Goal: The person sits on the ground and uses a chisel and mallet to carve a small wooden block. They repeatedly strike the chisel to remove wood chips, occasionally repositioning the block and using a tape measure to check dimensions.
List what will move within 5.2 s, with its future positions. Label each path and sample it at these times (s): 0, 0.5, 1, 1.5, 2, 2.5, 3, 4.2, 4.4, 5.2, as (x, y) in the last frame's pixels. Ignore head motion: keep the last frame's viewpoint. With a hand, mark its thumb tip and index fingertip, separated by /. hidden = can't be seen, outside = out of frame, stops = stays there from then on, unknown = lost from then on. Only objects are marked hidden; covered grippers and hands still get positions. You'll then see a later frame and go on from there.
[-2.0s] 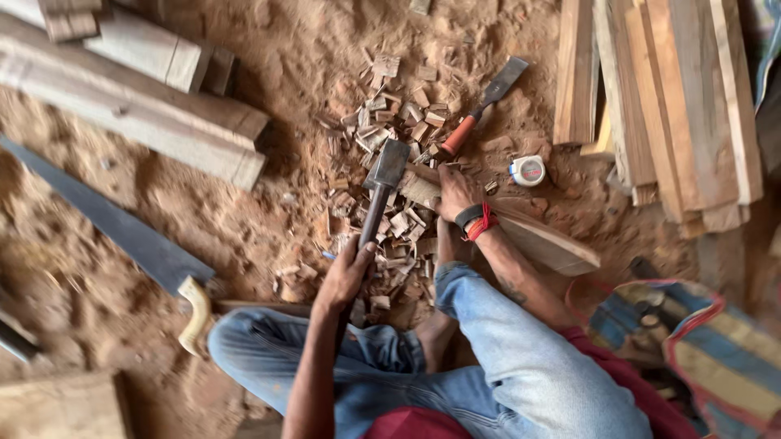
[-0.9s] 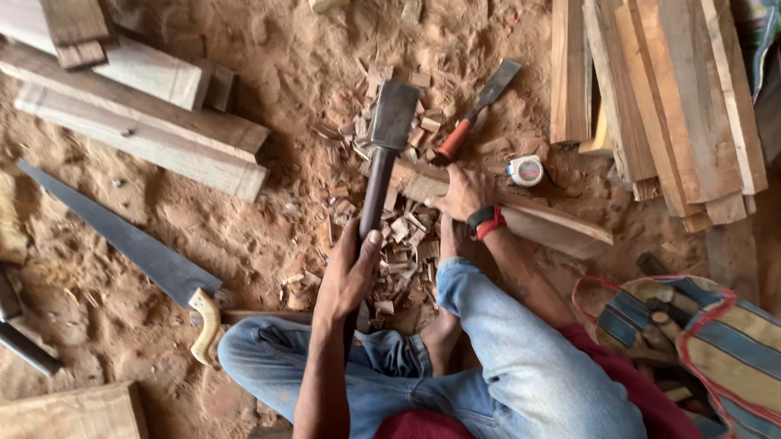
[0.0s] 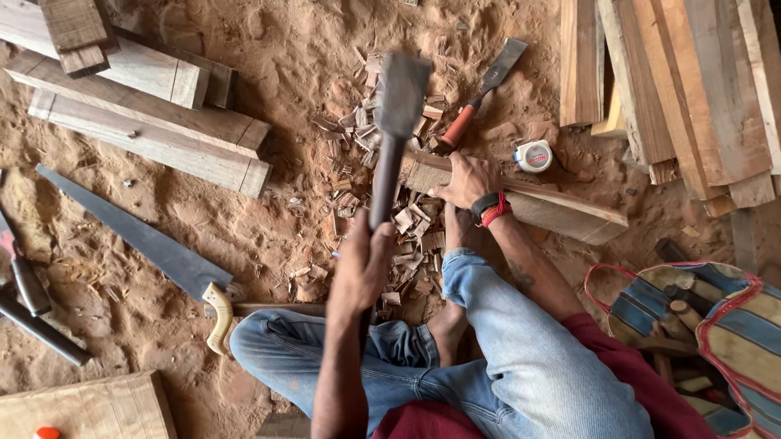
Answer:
long-handled metal adze: (383, 189) (375, 179) (355, 170) (362, 177) (374, 187) (390, 204) (385, 188) (369, 179) (383, 198) (365, 151)
left hand: (385, 227)/(391, 223) (377, 225)/(383, 219) (355, 223)/(366, 218) (364, 215)/(375, 215) (378, 215)/(383, 215) (395, 217)/(396, 211) (385, 217)/(392, 218) (370, 228)/(376, 218) (390, 211)/(392, 222) (364, 210)/(372, 192)

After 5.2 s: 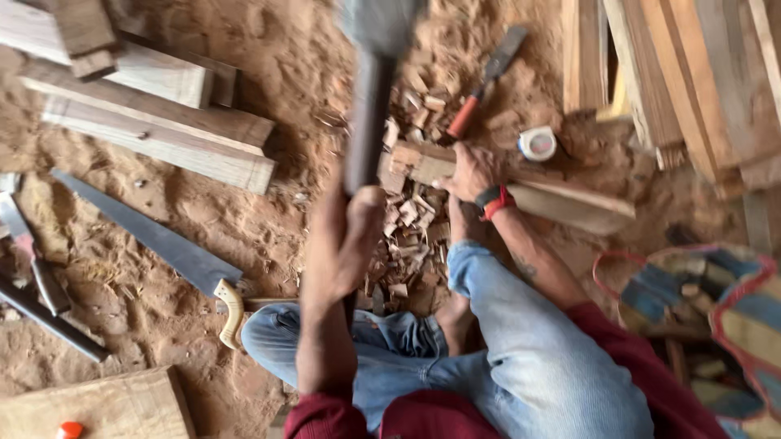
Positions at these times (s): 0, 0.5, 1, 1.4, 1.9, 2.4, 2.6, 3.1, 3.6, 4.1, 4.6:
long-handled metal adze: (366, 140) (383, 184) (392, 199) (282, 134) (323, 150) (391, 177) (328, 139) (378, 194) (389, 211) (380, 176) (351, 145)
left hand: (366, 198)/(375, 181) (391, 206)/(396, 206) (391, 210)/(398, 208) (311, 221)/(337, 220) (339, 206)/(346, 206) (395, 203)/(400, 200) (339, 211)/(351, 197) (375, 221)/(380, 225) (391, 220)/(397, 222) (383, 208)/(389, 208) (353, 201)/(364, 190)

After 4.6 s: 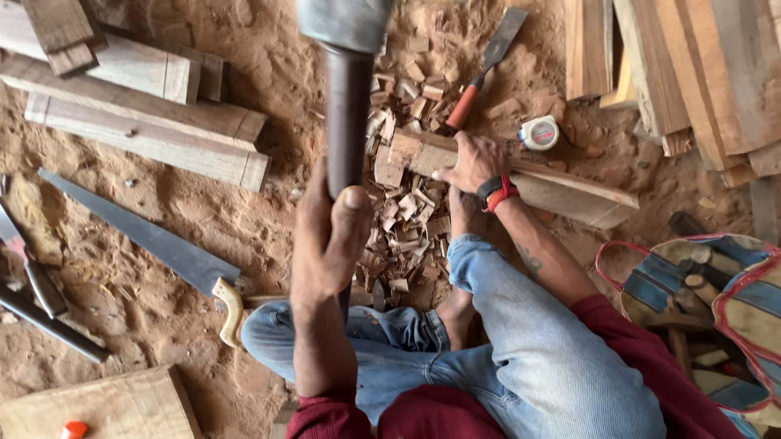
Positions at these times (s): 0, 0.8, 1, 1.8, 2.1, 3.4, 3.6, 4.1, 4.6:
long-handled metal adze: (347, 140) (379, 180) (392, 195) (302, 271) (303, 270) (296, 292) stops
wooden plank with notched end: (517, 180) (519, 183) (520, 188) (517, 177) (485, 185) stops
small white and blue tape measure: (539, 133) (539, 133) (539, 133) (539, 133) (539, 133) (532, 131) (536, 133) (489, 148) (448, 165)
blue pen: (347, 246) (347, 246) (347, 246) (347, 246) (347, 246) hidden hidden (363, 253) (366, 257)
left hand: (350, 199)/(362, 186) (382, 204)/(389, 210) (388, 216)/(391, 215) (310, 285)/(293, 278) (312, 282)/(296, 275) (338, 246)/(350, 226) (345, 255)/(351, 240) (350, 251)/(356, 239) (351, 261)/(359, 244)
right hand: (441, 171)/(460, 143) (441, 173)/(461, 143) (438, 166)/(458, 134) (456, 155)/(458, 121) (447, 189)/(432, 159) (522, 141)/(524, 103) (530, 142)/(531, 109) (493, 140)/(482, 132) (450, 165)/(441, 148)

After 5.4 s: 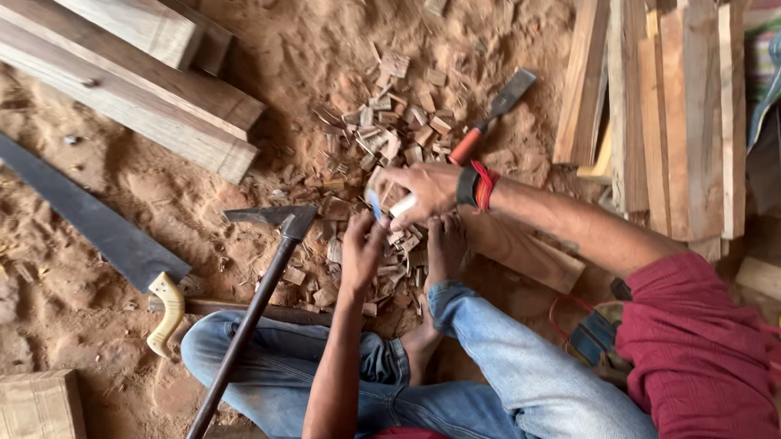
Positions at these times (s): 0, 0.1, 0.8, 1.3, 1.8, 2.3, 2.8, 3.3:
small white and blue tape measure: (398, 202) (399, 201) (423, 150) (440, 144) (439, 143) (440, 144) (439, 144) (433, 149)
blue pen: (377, 210) (368, 204) (375, 210) (355, 203) (376, 216) (376, 216) (378, 216) (359, 218)
left hand: (385, 218)/(386, 222) (374, 205)/(386, 210) (394, 203)/(387, 203) (377, 184)/(386, 189) (393, 189)/(397, 180) (394, 188)/(396, 181) (392, 187)/(393, 178) (363, 186)/(366, 180)
right hand: (400, 225)/(388, 190) (395, 227)/(380, 186) (430, 176)/(432, 161) (478, 114)/(429, 124) (484, 115)/(430, 123) (484, 116)/(432, 121) (482, 113)/(430, 124) (414, 168)/(410, 153)

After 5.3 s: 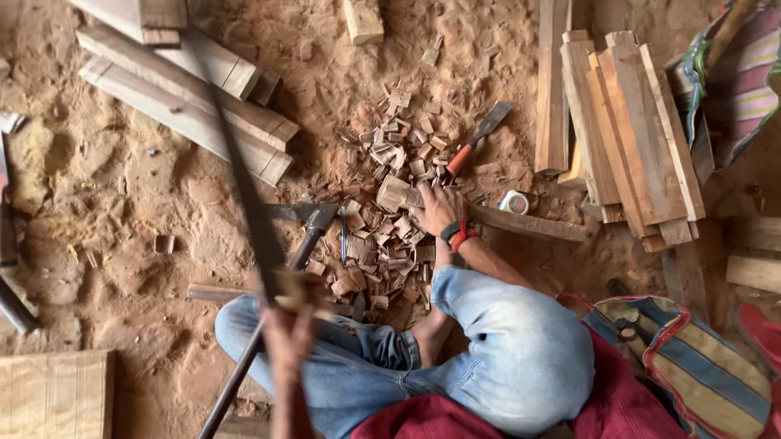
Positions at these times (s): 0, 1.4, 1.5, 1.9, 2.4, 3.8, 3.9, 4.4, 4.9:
wooden plank with notched end: (482, 215) (492, 215) (494, 215) (491, 211) (489, 211) (497, 208) (495, 208) (487, 220) (484, 220)
hand saw with pale handle: (248, 195) (404, 162) (407, 162) (405, 195) (402, 234) (402, 226) (402, 223) hidden hidden
left hand: (290, 288)/(297, 282) (411, 200)/(404, 173) (410, 213)/(402, 185) (394, 260)/(388, 235) (395, 299)/(384, 272) (397, 279)/(388, 247) (394, 306)/(386, 278) (387, 295)/(379, 262) (389, 244)/(386, 222)
right hand: (408, 206)/(417, 176) (420, 206)/(401, 190) (419, 207)/(402, 191) (405, 209)/(404, 187) (416, 204)/(412, 189) (425, 198)/(421, 177) (427, 194)/(420, 175) (423, 205)/(428, 178) (417, 194)/(426, 173)

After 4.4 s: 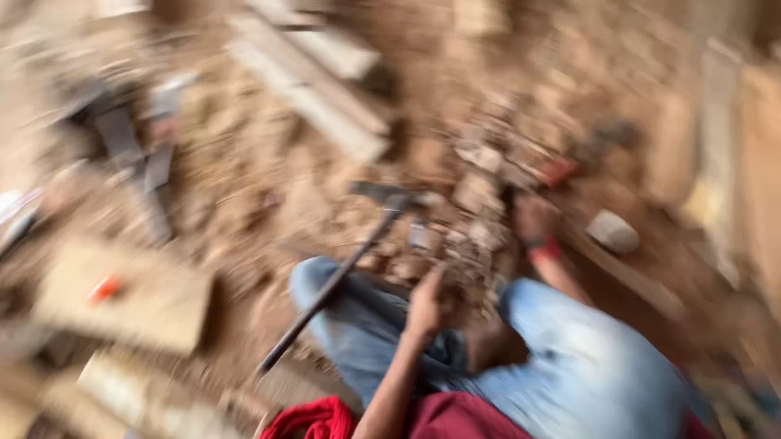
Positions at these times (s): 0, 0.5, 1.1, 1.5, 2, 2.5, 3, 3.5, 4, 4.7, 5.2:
hand saw with pale handle: hidden hidden (475, 219) (444, 256) (492, 190) (501, 175) (461, 241) (434, 277) (449, 259) (453, 259) (464, 233)
left hand: (449, 294)/(448, 261) (462, 245)/(463, 223) (451, 270)/(455, 241) (415, 316)/(417, 284) (462, 245)/(468, 215) (469, 234)/(475, 202) (431, 297)/(437, 265) (397, 348)/(401, 314) (424, 308)/(430, 270) (410, 338)/(413, 308) (440, 288)/(441, 256)

